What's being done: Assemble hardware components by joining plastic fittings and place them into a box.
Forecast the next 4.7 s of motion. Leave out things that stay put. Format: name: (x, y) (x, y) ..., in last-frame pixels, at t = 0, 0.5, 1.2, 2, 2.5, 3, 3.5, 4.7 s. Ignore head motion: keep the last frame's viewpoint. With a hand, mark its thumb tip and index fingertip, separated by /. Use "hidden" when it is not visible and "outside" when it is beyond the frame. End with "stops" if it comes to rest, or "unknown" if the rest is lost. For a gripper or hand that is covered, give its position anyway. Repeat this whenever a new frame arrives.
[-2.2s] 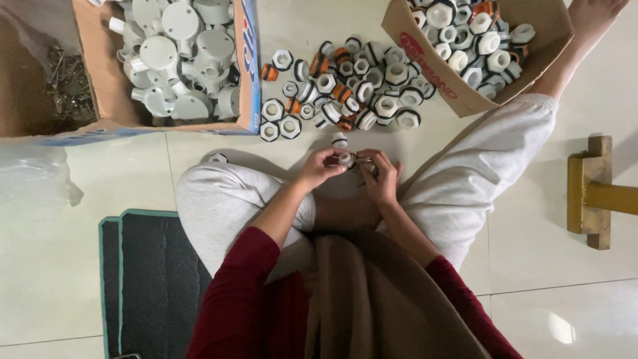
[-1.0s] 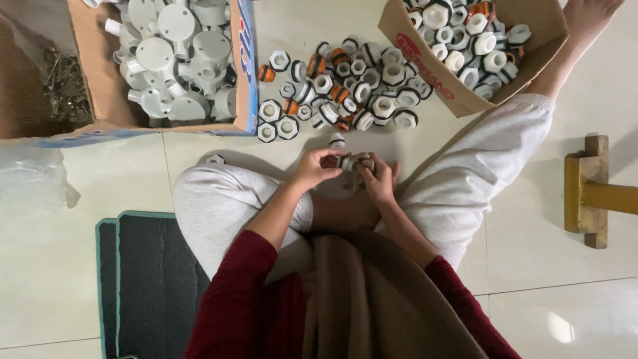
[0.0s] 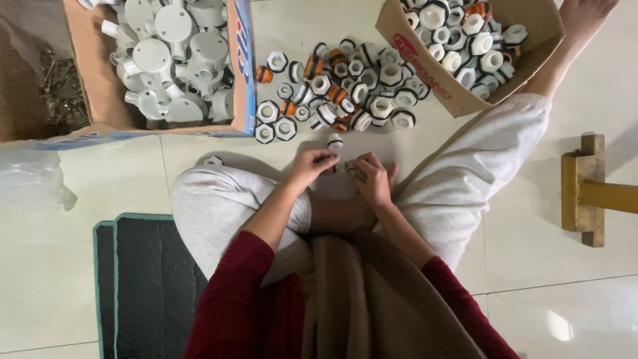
brown cleaning rag: (356, 173) (360, 176) (353, 158) (381, 150) (356, 159) (353, 164) (341, 167) (356, 187)
small white fitting with black washer: (331, 163) (340, 164) (331, 152) (369, 90) hidden hidden hidden hidden
small white fitting with black washer: (335, 142) (335, 142) (335, 142) (327, 142) (323, 143) (337, 153) (330, 162) hidden
left hand: (337, 160)/(335, 154) (343, 171)/(343, 153) (337, 150)/(335, 142) (375, 93)/(381, 74) (328, 163)/(330, 150) (342, 163)/(338, 140) (338, 170)/(332, 155) (346, 184)/(353, 176)
right hand: (354, 172)/(351, 163) (352, 172)/(356, 167) (366, 139)/(390, 158) (379, 147)/(382, 156) (351, 154)/(363, 146) (350, 159)/(348, 150) (346, 164)/(339, 147) (346, 154)/(340, 161)

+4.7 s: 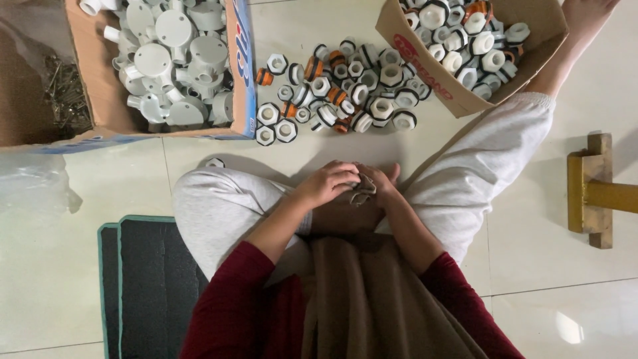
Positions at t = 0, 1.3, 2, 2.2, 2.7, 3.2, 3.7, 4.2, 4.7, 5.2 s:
brown cleaning rag: (362, 189) (356, 165) (352, 171) (354, 175) (355, 173) (359, 170) (357, 174) (355, 173) (352, 176) (354, 182)
small white fitting with black washer: hidden (339, 167) (336, 169) (340, 176) (331, 150) (340, 159) (336, 161) (324, 160) (334, 164) (337, 165)
left hand: (351, 187)/(359, 179) (341, 173)/(341, 158) (342, 173)/(339, 161) (348, 188)/(344, 169) (333, 157)/(329, 141) (341, 164)/(335, 152) (338, 168)/(339, 151) (332, 168)/(324, 143) (344, 167)/(337, 157) (344, 169)/(342, 156)
right hand: (352, 156)/(345, 163) (355, 166)/(355, 147) (345, 169)/(347, 156) (351, 164)/(355, 161) (364, 151)/(392, 163) (353, 164)/(357, 154) (351, 168)/(351, 162) (354, 159)/(356, 154) (345, 171)/(346, 163) (346, 166)/(348, 165)

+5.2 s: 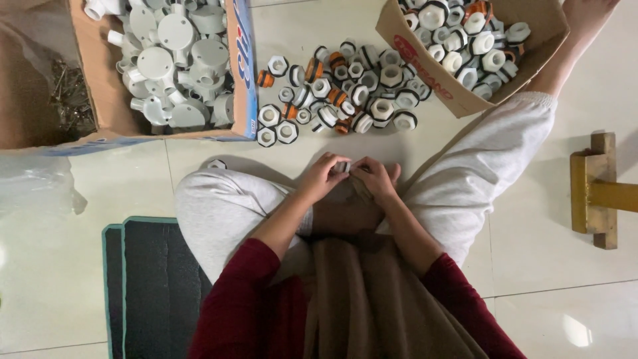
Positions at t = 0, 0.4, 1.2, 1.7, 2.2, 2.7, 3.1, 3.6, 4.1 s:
brown cleaning rag: (360, 183) (353, 177) (369, 149) (368, 148) (379, 156) (424, 107) (406, 110) (377, 128) (371, 154)
small white fitting with black washer: (343, 167) (334, 167) (397, 94) hidden hidden hidden hidden hidden hidden
pile of white and orange fittings: (343, 90) (343, 90) (343, 90) (343, 90) (347, 88) (363, 95) (356, 101) (354, 99) (350, 94)
left hand: (350, 171)/(348, 158) (334, 151)/(331, 158) (402, 82)/(395, 92) (431, 88)/(430, 74) (398, 128)/(407, 111) (366, 77)/(360, 53) (341, 80)/(329, 53) (319, 120)/(323, 86) (338, 154)/(331, 120)
right hand: (352, 168)/(354, 167) (346, 165)/(347, 161) (388, 131)/(386, 150) (387, 128)/(395, 154) (382, 148)/(383, 142) (421, 107)/(429, 95) (402, 113)/(403, 96) (377, 137)/(377, 123) (393, 141)/(393, 138)

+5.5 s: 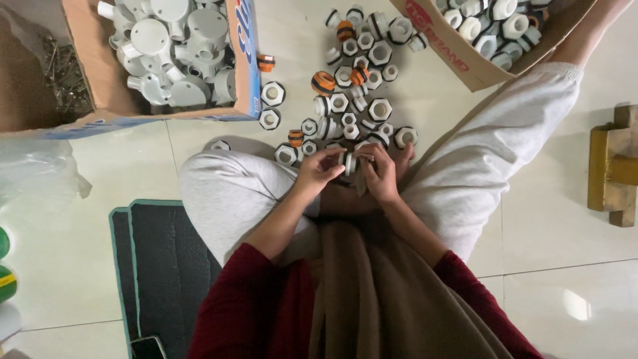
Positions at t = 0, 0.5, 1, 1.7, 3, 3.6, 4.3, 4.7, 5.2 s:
brown cleaning rag: (362, 176) (360, 175) (359, 170) (363, 172) (359, 171) (366, 169) (357, 164) (347, 175) (361, 177)
white hex fitting with black washer: (348, 162) (342, 153) (343, 154) (347, 156) (341, 158) (348, 157) (347, 158) (335, 162) (333, 155)
left hand: (344, 168)/(341, 151) (344, 162)/(336, 142) (345, 164)/(341, 147) (344, 167)/(340, 147) (347, 168)/(340, 145) (342, 166)/(342, 147) (345, 160)/(353, 148) (333, 150)/(342, 153) (327, 143)/(331, 142)
right hand: (361, 156)/(355, 154) (358, 159)/(362, 151) (358, 161)/(355, 157) (360, 152)/(356, 158) (353, 165)/(350, 162) (364, 163)/(362, 151) (356, 158)/(351, 150) (338, 173)/(334, 173) (355, 155)/(360, 153)

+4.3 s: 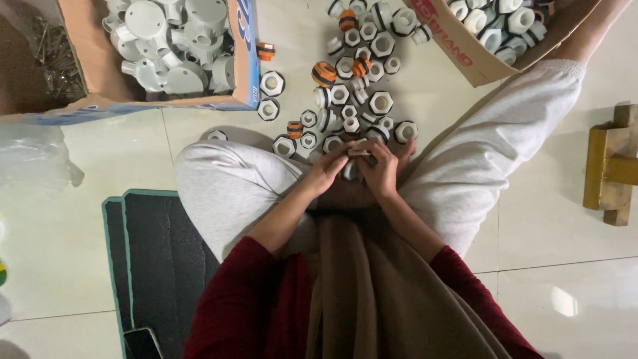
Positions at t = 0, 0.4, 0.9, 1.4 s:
brown cleaning rag: (359, 160) (348, 171) (362, 172) (360, 170)
white hex fitting with black washer: (349, 153) (337, 157) (335, 150) (344, 147)
left hand: (347, 155)/(356, 143) (335, 144)/(344, 147) (329, 137)/(333, 136) (349, 151)/(347, 130)
right hand: (359, 154)/(354, 145) (340, 168)/(336, 168) (357, 150)/(363, 148) (355, 151)/(356, 141)

